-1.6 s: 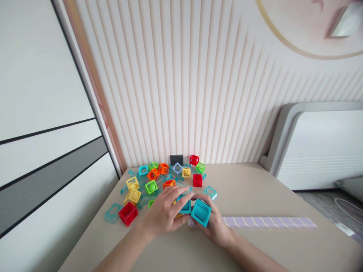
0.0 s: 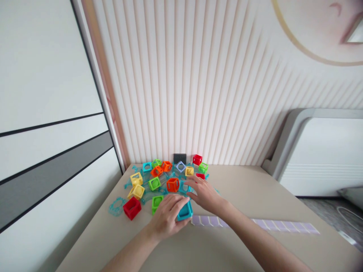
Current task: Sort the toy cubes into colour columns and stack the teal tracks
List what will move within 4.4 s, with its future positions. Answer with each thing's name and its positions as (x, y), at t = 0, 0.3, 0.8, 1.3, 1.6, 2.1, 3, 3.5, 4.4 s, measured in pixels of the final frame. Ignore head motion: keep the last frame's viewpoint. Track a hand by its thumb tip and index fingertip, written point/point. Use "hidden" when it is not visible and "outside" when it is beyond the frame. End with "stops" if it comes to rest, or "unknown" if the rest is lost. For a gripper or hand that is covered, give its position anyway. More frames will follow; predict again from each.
teal toy cube: (184, 211) (181, 205) (203, 176) (216, 177) stops
lilac snake twist puzzle: (256, 224) (256, 224) (256, 224) (256, 224) (256, 224) (257, 227) (219, 162) (218, 152) (216, 147)
left hand: (188, 215)/(189, 199) (184, 209)/(181, 191) (183, 205)/(185, 188) (182, 203)/(186, 189) (182, 200)/(187, 187) (190, 203)/(190, 187) (174, 191)/(172, 189) (181, 199)/(182, 191) (189, 192)/(191, 190)
right hand: (188, 192)/(183, 185) (190, 202)/(177, 190) (204, 182)/(204, 169) (216, 178)/(214, 171) (215, 180)/(213, 170) (236, 228)/(230, 221) (192, 179)/(200, 181) (196, 176)/(207, 185) (205, 174)/(215, 190)

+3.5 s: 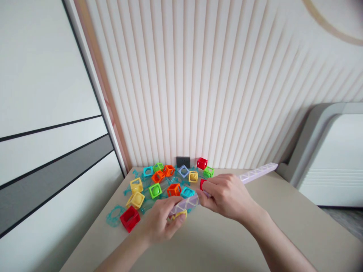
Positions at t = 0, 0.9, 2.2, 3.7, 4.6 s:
lilac snake twist puzzle: (227, 185) (221, 189) (256, 245) (207, 183) (198, 196)
left hand: (183, 214)/(184, 204) (190, 210)/(193, 206) (197, 245)/(197, 236) (179, 168)/(190, 186) (189, 181)/(193, 179)
right hand: (199, 189)/(212, 199) (210, 190)/(223, 211) (207, 224)/(203, 212) (207, 177)/(204, 177) (200, 185)/(205, 198)

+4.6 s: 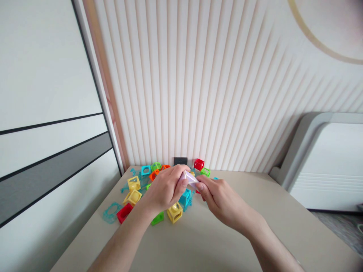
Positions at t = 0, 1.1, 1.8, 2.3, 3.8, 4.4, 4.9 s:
lilac snake twist puzzle: (195, 182) (196, 180) (191, 191) (188, 190) (201, 200) (201, 213) (202, 218)
left hand: (186, 178)/(189, 177) (171, 163)/(174, 169) (175, 181)/(176, 184) (175, 175)/(171, 183) (170, 202)/(171, 197) (167, 206)/(171, 204) (168, 207)/(171, 209)
right hand: (196, 183)/(200, 195) (192, 184)/(190, 176) (192, 194)/(195, 204) (187, 195)/(192, 206) (206, 201)/(199, 196) (201, 217)/(204, 210) (200, 223)/(205, 215)

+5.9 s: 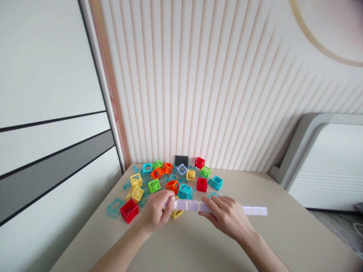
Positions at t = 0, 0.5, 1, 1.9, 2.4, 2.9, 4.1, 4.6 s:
lilac snake twist puzzle: (202, 206) (201, 197) (202, 191) (202, 193) (197, 176) (203, 182) (209, 196) (213, 195)
left hand: (172, 197)/(174, 201) (175, 190)/(175, 198) (177, 190)/(181, 196) (182, 193)/(185, 200) (172, 186)/(176, 189) (185, 200)/(188, 199) (186, 199)/(189, 195) (193, 217)/(197, 202)
right hand: (202, 211)/(204, 201) (206, 200)/(206, 193) (209, 197)/(207, 183) (210, 202)/(210, 209) (212, 192)/(211, 183) (209, 202)/(200, 205) (200, 203)/(201, 216) (206, 195)/(204, 205)

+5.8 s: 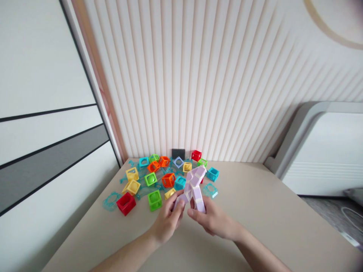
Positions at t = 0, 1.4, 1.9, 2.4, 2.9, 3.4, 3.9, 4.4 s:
lilac snake twist puzzle: (194, 184) (191, 178) (194, 182) (205, 193) (205, 199) (207, 207) (207, 207) (203, 202)
left hand: (183, 198)/(187, 193) (182, 199)/(183, 202) (188, 209)/(191, 199) (194, 213)/(194, 210) (196, 215)/(195, 217) (198, 223)/(206, 234) (197, 215)/(198, 226) (192, 208)/(197, 207)
right hand: (188, 209)/(192, 211) (207, 193)/(197, 192) (211, 186)/(202, 208) (215, 176)/(198, 177) (208, 190)/(201, 193) (210, 192)/(211, 201) (213, 204)/(212, 206) (212, 208)/(195, 187)

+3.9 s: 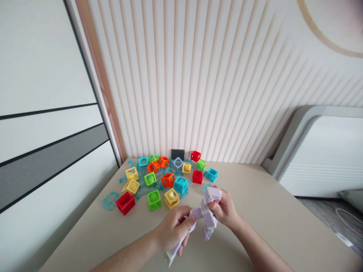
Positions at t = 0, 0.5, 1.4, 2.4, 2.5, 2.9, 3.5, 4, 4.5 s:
lilac snake twist puzzle: (206, 207) (202, 202) (201, 198) (169, 153) (170, 153) (172, 154) (168, 159) stops
left hand: (196, 214)/(197, 226) (191, 208)/(196, 207) (183, 202)/(189, 191) (160, 150)/(163, 149) (161, 151)/(164, 150) (166, 159)/(168, 153) (175, 199)/(179, 191) (175, 200)/(180, 195) (172, 200)/(178, 194)
right hand: (212, 203)/(211, 206) (212, 208)/(195, 187) (202, 187)/(202, 188) (188, 204)/(183, 198) (188, 203)/(183, 199) (187, 202)/(182, 203) (192, 192)/(189, 193) (182, 193)/(181, 182) (187, 192)/(187, 185)

